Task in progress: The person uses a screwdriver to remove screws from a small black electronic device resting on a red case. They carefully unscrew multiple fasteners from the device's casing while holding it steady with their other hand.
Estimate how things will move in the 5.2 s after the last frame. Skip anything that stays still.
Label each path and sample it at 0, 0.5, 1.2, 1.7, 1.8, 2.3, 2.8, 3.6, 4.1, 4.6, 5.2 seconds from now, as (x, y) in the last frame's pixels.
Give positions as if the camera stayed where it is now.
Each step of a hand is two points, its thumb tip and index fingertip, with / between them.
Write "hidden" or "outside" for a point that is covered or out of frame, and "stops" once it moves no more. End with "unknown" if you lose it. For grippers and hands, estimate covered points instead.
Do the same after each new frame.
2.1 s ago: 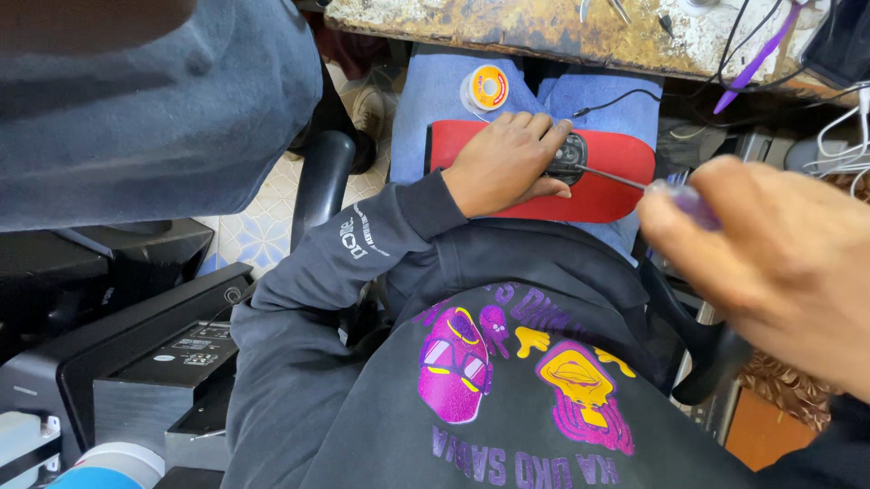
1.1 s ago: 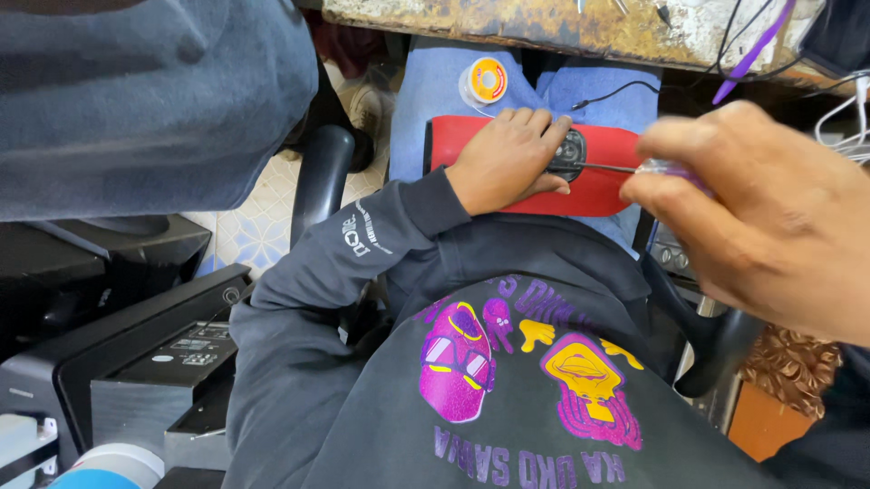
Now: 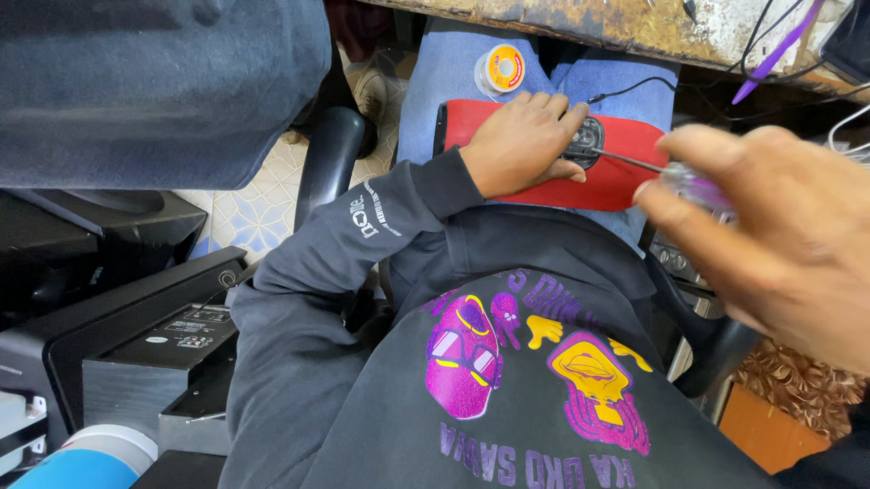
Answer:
purple-handled screwdriver: (676, 177) (677, 161) (679, 167) (669, 191) (671, 186) (666, 173) (672, 162) (677, 172) (719, 171) (741, 234) (623, 186)
red speaker with black control panel: (555, 156) (554, 156) (554, 157) (555, 157) (555, 157) (556, 158) (558, 160) (559, 160) (567, 160) (572, 158) (579, 153)
left hand: (583, 179)/(579, 110) (583, 179)/(579, 110) (581, 181)/(580, 107) (583, 179)/(580, 108) (584, 178)/(580, 107) (585, 180)/(582, 108) (584, 182)/(582, 110) (584, 184)/(584, 110) (587, 193)/(588, 114) (540, 206)/(547, 122) (531, 196)/(539, 121)
right hand: (725, 220)/(654, 181) (647, 191)/(689, 156) (730, 195)/(666, 176) (676, 221)/(658, 215) (723, 212)/(666, 205) (684, 192)/(669, 180) (673, 153)/(729, 180) (728, 178)/(674, 172) (705, 183)/(754, 111) (758, 173)/(755, 188) (587, 190)/(593, 145)

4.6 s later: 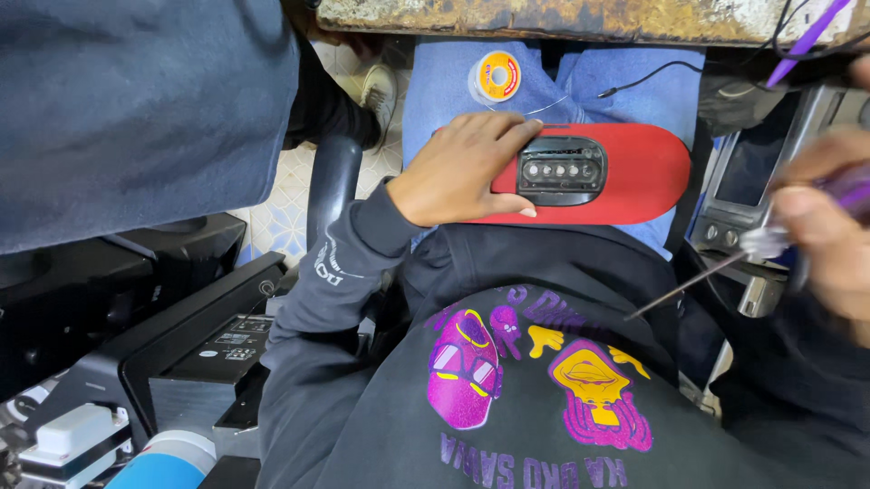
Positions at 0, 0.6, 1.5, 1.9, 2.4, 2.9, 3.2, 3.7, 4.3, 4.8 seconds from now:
purple-handled screwdriver: (761, 244) (628, 190) hidden hidden hidden hidden hidden hidden (769, 239) (868, 217)
red speaker with black control panel: (560, 174) (566, 169) (566, 169) (567, 168) (567, 168) (570, 167) (576, 164) (578, 163) (577, 176) (577, 176)
left hand: (537, 218)/(540, 127) (527, 208)/(530, 126) (530, 203)/(532, 122) (530, 200)/(532, 122) (532, 188)/(532, 120) (527, 148)/(536, 132) (546, 128)/(541, 114) outside outside (570, 20)/(571, 19)
right hand: (778, 176)/(779, 189) (589, 196)/(591, 149) (574, 207)/(589, 146) (575, 208)/(588, 148) (574, 204)/(590, 144) (574, 208)/(587, 149) (570, 200)/(591, 141) (587, 184)/(597, 141) (826, 155)/(820, 67) outside

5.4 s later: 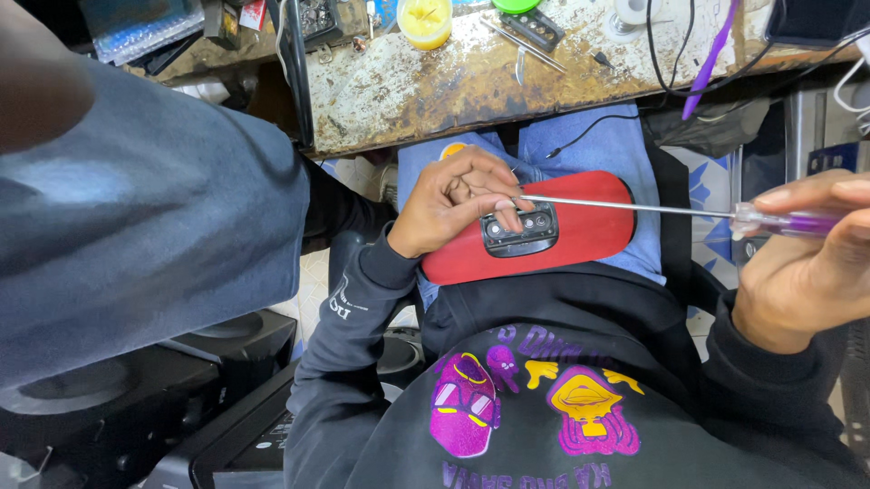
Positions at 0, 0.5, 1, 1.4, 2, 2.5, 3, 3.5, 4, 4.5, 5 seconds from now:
purple-handled screwdriver: (741, 217) (739, 221) (736, 218) (718, 216) (728, 209) (705, 207) (693, 216) (602, 244) (581, 238) (573, 236) (503, 261)
left hand: (510, 200)/(510, 185) (511, 200)/(517, 191) (509, 199)/(518, 192) (507, 193)/(520, 192) (486, 211)/(492, 199) (486, 225)/(491, 209) (481, 217)/(462, 222) (485, 213)/(470, 219) (488, 212)/(474, 216) stops
right hand: outside/(829, 189) (863, 221)/(827, 190) (860, 216)/(824, 189) (810, 208)/(789, 191) (823, 198)/(802, 178) (800, 190)/(775, 175) (782, 195)/(759, 177) (626, 253)/(644, 238) (602, 249)/(620, 232) (592, 257)/(590, 227) (526, 309)/(516, 281)

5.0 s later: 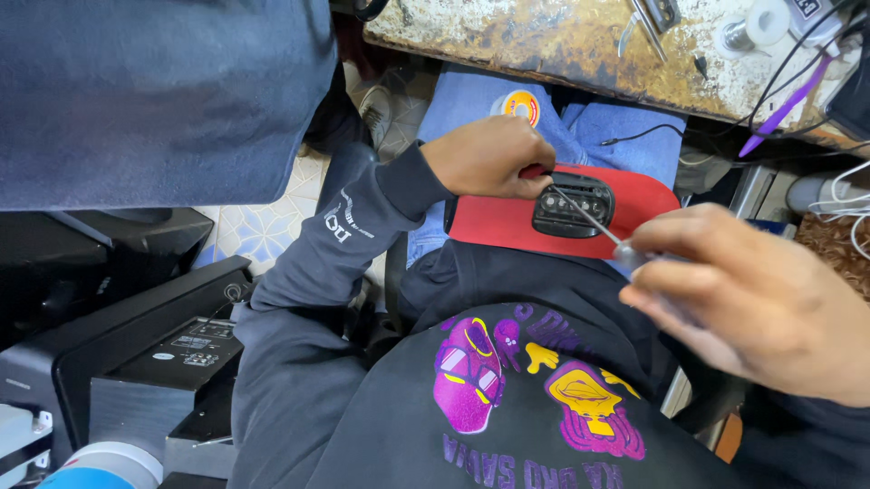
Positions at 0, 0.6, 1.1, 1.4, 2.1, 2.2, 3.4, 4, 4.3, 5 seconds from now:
purple-handled screwdriver: (627, 253) (674, 223) (657, 236) (645, 231) (645, 223) (642, 219) (649, 217) (635, 218) (628, 220) (648, 203)
left hand: (544, 178)/(528, 181) (543, 182)/(532, 178) (543, 181)/(534, 177) (543, 177)/(528, 177) (536, 207)/(539, 178) (536, 207)/(539, 177) (536, 201)/(538, 174) (538, 199)/(535, 176) (537, 197)/(541, 169) (537, 199)/(544, 171)
right hand: (635, 312)/(640, 280) (669, 253)/(709, 228) (655, 274)/(695, 242) (663, 267)/(641, 232) (631, 248)/(666, 208) (652, 249)/(640, 208) (602, 259)/(650, 206) (675, 236)/(640, 234) (657, 263)/(613, 225) (673, 235)/(653, 202)

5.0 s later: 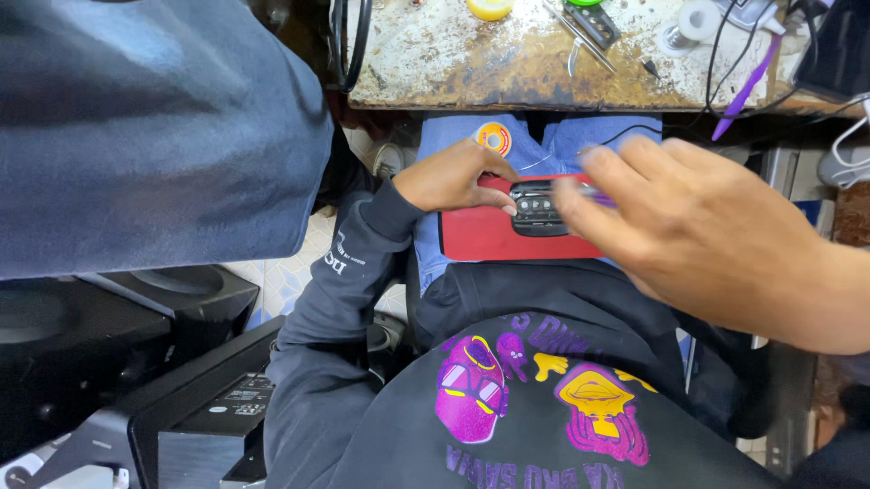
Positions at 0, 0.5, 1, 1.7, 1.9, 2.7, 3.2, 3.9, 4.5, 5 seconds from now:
purple-handled screwdriver: (582, 194) (570, 181) (558, 175) (591, 192) (606, 212) (626, 300) (609, 290) (620, 274) (623, 298) (668, 297)
red speaker with black control panel: (544, 215) (545, 215) (544, 213) (546, 211) (546, 218) (542, 244) (545, 243) (525, 240) (543, 247) (543, 243)
left hand: (515, 213)/(520, 188) (513, 213)/(515, 189) (510, 203)/(518, 183) (521, 225)/(527, 176) (516, 217)/(531, 184) (528, 264)/(525, 229) (532, 269)/(529, 194) (505, 248)/(521, 223) (528, 266)/(531, 196) (528, 264)/(530, 197)
right hand: (613, 217)/(583, 191) (619, 168)/(614, 168) (558, 191)/(609, 184) (648, 220)/(617, 216) (632, 232)/(613, 215) (670, 334)/(604, 292) (638, 333)/(608, 284) (651, 317)/(632, 267) (658, 343)/(622, 293) (672, 287)/(655, 290)

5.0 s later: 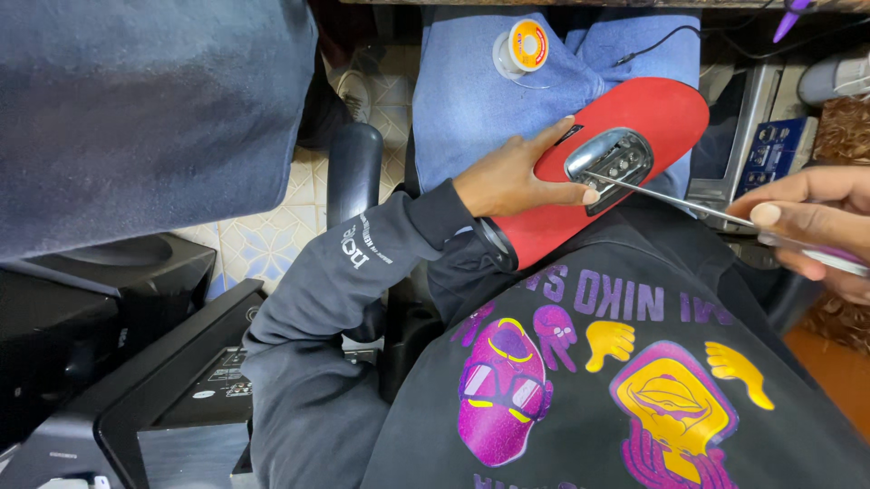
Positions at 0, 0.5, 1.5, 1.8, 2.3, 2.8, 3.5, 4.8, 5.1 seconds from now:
purple-handled screwdriver: (748, 224) (704, 219) (713, 200) (696, 195) (719, 210) (757, 218) (792, 172) (722, 99) (716, 100)
red speaker with black control panel: (600, 171) (600, 172) (599, 167) (599, 167) (599, 164) (610, 159) (613, 149) (611, 139) (607, 140)
left hand: (592, 197)/(572, 117) (588, 196)/(571, 118) (586, 183)/(571, 115) (588, 184)/(571, 115) (589, 184)/(570, 111) (590, 169)/(578, 111) (584, 153)/(571, 118) (619, 171)/(588, 110) (616, 170)/(588, 108)
right hand: (757, 212)/(727, 217) (709, 230)/(749, 228) (737, 232)/(722, 202) (706, 217)/(734, 228) (732, 195)/(713, 199) (764, 246)/(730, 215) (752, 186)/(758, 136) (702, 121)/(711, 73) (697, 124)/(707, 72)

